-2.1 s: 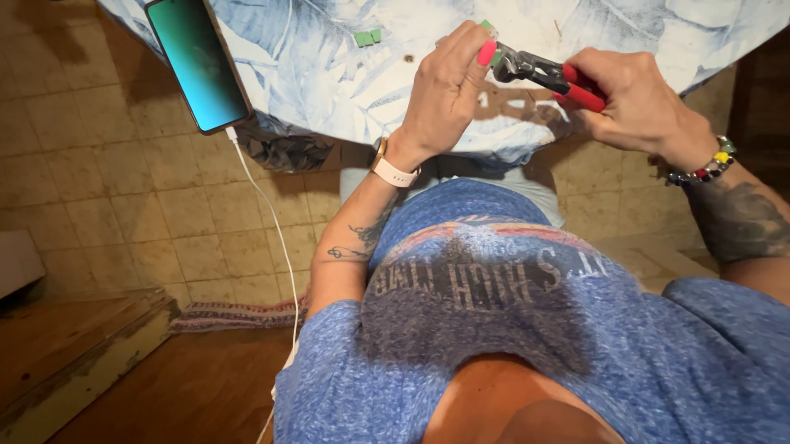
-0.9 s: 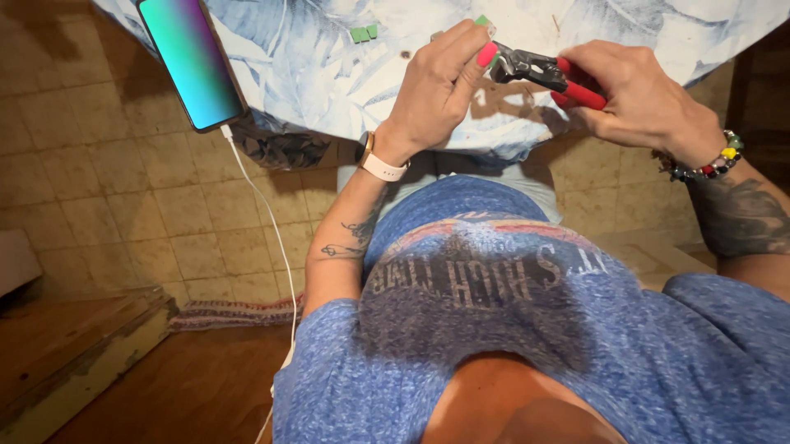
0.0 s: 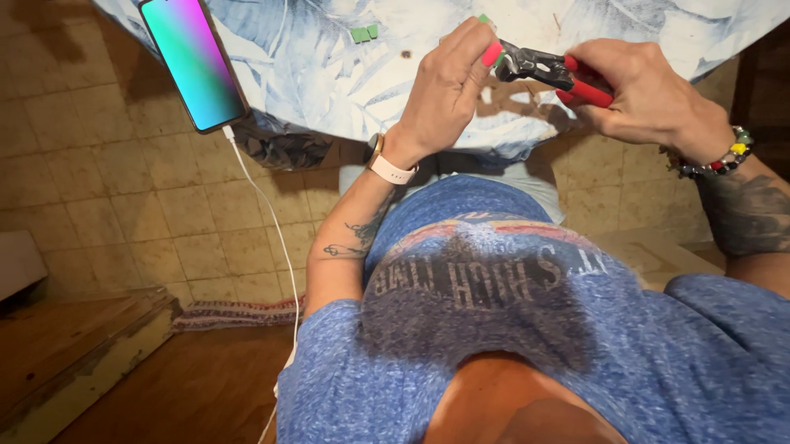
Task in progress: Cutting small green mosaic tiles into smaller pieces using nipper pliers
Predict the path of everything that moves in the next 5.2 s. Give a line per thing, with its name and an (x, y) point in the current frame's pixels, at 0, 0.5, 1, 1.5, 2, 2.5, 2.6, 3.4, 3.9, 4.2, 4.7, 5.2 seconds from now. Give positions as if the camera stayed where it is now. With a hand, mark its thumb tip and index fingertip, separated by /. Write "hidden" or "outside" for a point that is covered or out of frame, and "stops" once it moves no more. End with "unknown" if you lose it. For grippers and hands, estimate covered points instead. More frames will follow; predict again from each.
right hand: (579, 101)/(571, 76) (577, 98)/(578, 84) (583, 105)/(566, 61) (578, 102)/(565, 57) (577, 103)/(568, 64) (577, 103)/(563, 62) (577, 103)/(566, 68) (579, 100)/(577, 85) (575, 107)/(563, 69) (576, 108)/(560, 66) (573, 102)/(566, 75) (574, 106)/(563, 67)

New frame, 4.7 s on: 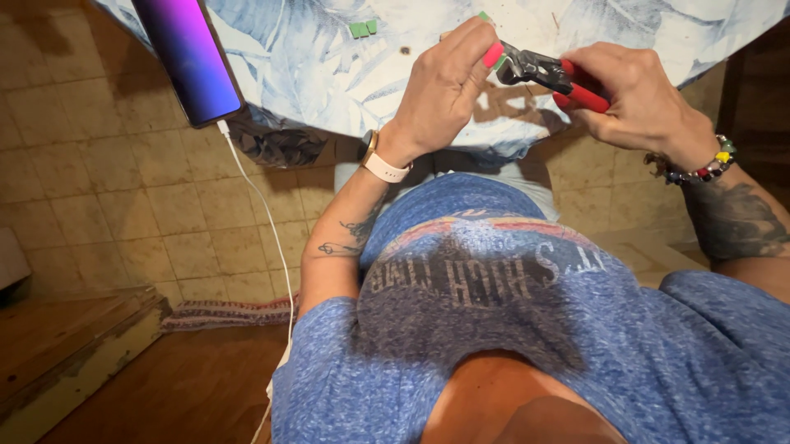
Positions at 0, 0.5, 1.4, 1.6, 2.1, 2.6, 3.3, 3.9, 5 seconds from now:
red-handled nipper pliers: (555, 75) (555, 74) (556, 74) (556, 77) (627, 10) outside outside stops
small green mosaic tile: (500, 60) (502, 59) (500, 60) (499, 63) (489, 60) (460, 58) (404, 44) (376, 11) (380, 23)
left hand: (492, 54)/(486, 69) (494, 53)/(488, 65) (490, 54)/(485, 64) (492, 53)/(485, 71) (483, 56)/(481, 67) (441, 56)/(448, 74) (376, 66)/(389, 48) (313, 44)/(304, 18) (313, 46)/(307, 19)
right hand: (573, 101)/(566, 73) (573, 105)/(563, 65) (571, 103)/(558, 67) (573, 101)/(569, 80) (603, 23)/outside (576, 26)/outside (408, 49)/(401, 22) (387, 26)/outside (385, 21)/(377, 3)

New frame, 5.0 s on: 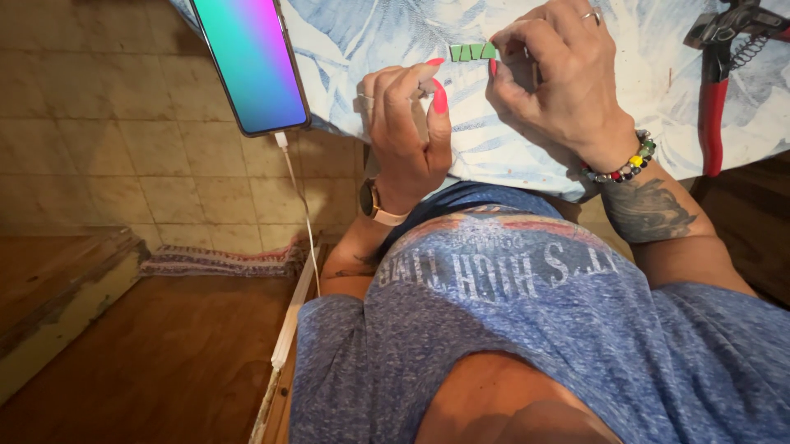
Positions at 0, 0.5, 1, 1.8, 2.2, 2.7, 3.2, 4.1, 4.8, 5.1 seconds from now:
red-handled nipper pliers: (732, 44) (732, 44) (732, 44) outside (779, 113) (785, 109) (738, 112) (644, 130) stops
small green mosaic tile: (585, 79) (585, 79) (585, 79) (613, 125) (629, 151) (604, 128) (616, 128) (633, 154) (629, 157) (626, 156)
left hand: (434, 100)/(433, 67) (429, 99)/(422, 69) (517, 132)/(524, 107) (615, 96)/(621, 93) (641, 173)/(644, 159) (619, 152)/(617, 141) (626, 161)/(631, 133) (654, 172)/(651, 165) (650, 171)/(649, 165) (647, 171)/(645, 164)
right hand: (503, 60)/(503, 42) (511, 65)/(524, 33) (759, 105)/outside outside outside outside (729, 174)/(716, 131) (677, 184)/(684, 145) (677, 191)/(682, 147) (683, 188)/(683, 153)

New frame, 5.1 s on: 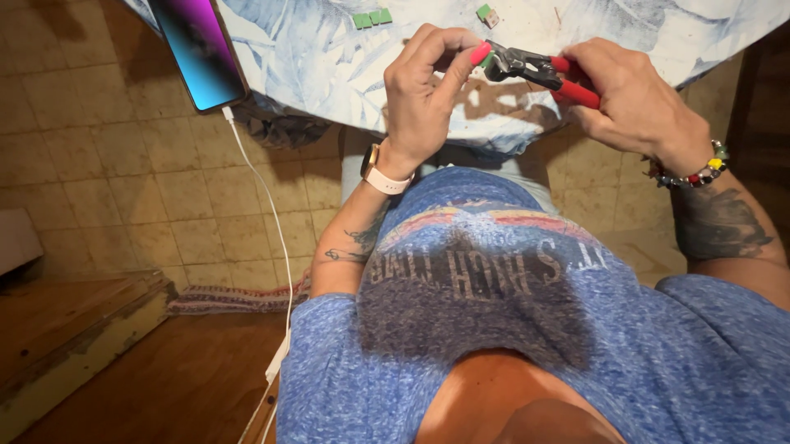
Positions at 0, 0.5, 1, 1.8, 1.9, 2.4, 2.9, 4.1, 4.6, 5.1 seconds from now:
red-handled nipper pliers: (544, 72) (555, 73) (558, 72) (557, 67) (558, 68) (565, 67) stops
small green mosaic tile: (486, 60) (495, 65) (496, 63) (496, 62) (497, 63) (503, 61) stops
left hand: (476, 48)/(480, 47) (488, 59)/(480, 67) (490, 54)/(475, 77) (491, 54)/(482, 69) (490, 53)/(482, 70) (499, 52)/(488, 70) (500, 51)/(490, 68) (505, 51)/(494, 71) stops
right hand: (578, 102)/(568, 70) (579, 99)/(577, 70) (591, 103)/(582, 66) (584, 103)/(579, 59) (585, 104)/(580, 62) (598, 106)/(585, 70) (594, 104)/(586, 63) (598, 95)/(595, 82) (590, 102)/(582, 62) (590, 104)/(583, 67)

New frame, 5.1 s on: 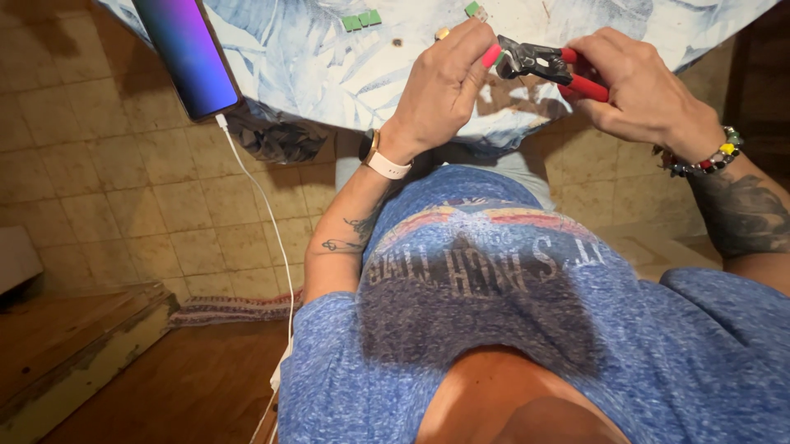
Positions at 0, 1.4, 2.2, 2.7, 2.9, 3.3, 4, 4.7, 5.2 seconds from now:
red-handled nipper pliers: (555, 64) (558, 67) (577, 37) (549, 36) (567, 36) (548, 54) stops
small green mosaic tile: (497, 58) (503, 58) (510, 52) (499, 59) (473, 33) (485, 35) (487, 40) stops
left hand: (493, 53)/(482, 68) (494, 53)/(487, 69) (490, 59)/(521, 65) (490, 55)/(490, 83) (461, 29)/(461, 57) (476, 30)/(474, 47) (473, 36)/(473, 47) (475, 38)/(476, 51) (476, 41)/(477, 57)
right hand: (581, 98)/(573, 62) (581, 91)/(580, 75) (503, 58)/(524, 41) (518, 69)/(530, 33) (578, 68)/(580, 35) (569, 87)/(564, 46) (569, 91)/(564, 51) (571, 90)/(563, 43) (576, 88)/(571, 57)

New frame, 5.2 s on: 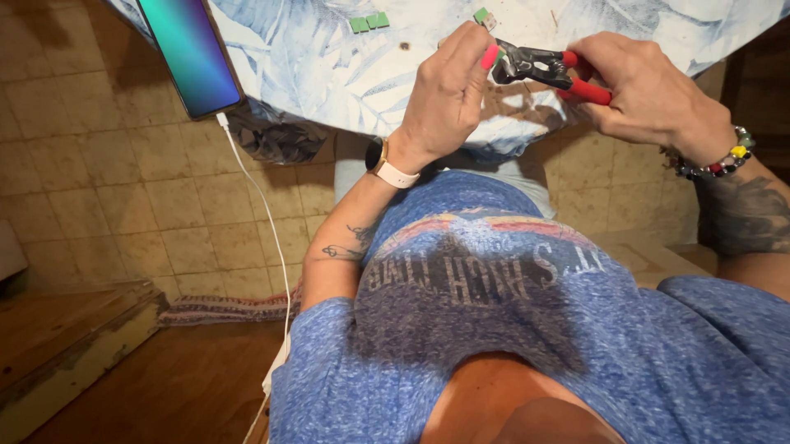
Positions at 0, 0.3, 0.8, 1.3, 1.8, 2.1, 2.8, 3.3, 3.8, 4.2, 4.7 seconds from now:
red-handled nipper pliers: (555, 68) (559, 67) (556, 65) (555, 66) (557, 67) (560, 68) (560, 68) (581, 46) outside outside outside
small green mosaic tile: (497, 57) (500, 55) (498, 55) (497, 58) (498, 60) (497, 62) (501, 62) (491, 56) (463, 36) (434, 63) (391, 5)
left hand: (487, 52)/(487, 67) (490, 49)/(488, 68) (489, 51)/(487, 66) (486, 51)/(484, 66) (487, 55)/(485, 70) (488, 54)/(487, 71) (492, 58)/(488, 71) (484, 52)/(482, 67) (449, 45)/(466, 52) (415, 55)/(430, 60) (352, 55)/(348, 34)
right hand: (581, 99)/(576, 68) (579, 96)/(578, 66) (578, 101)/(571, 55) (578, 102)/(570, 56) (577, 102)/(579, 75) (572, 93)/(580, 80) (577, 103)/(571, 59) (587, 66)/(598, 49) (584, 5)/outside (451, 61)/(434, 36) (390, 4)/outside

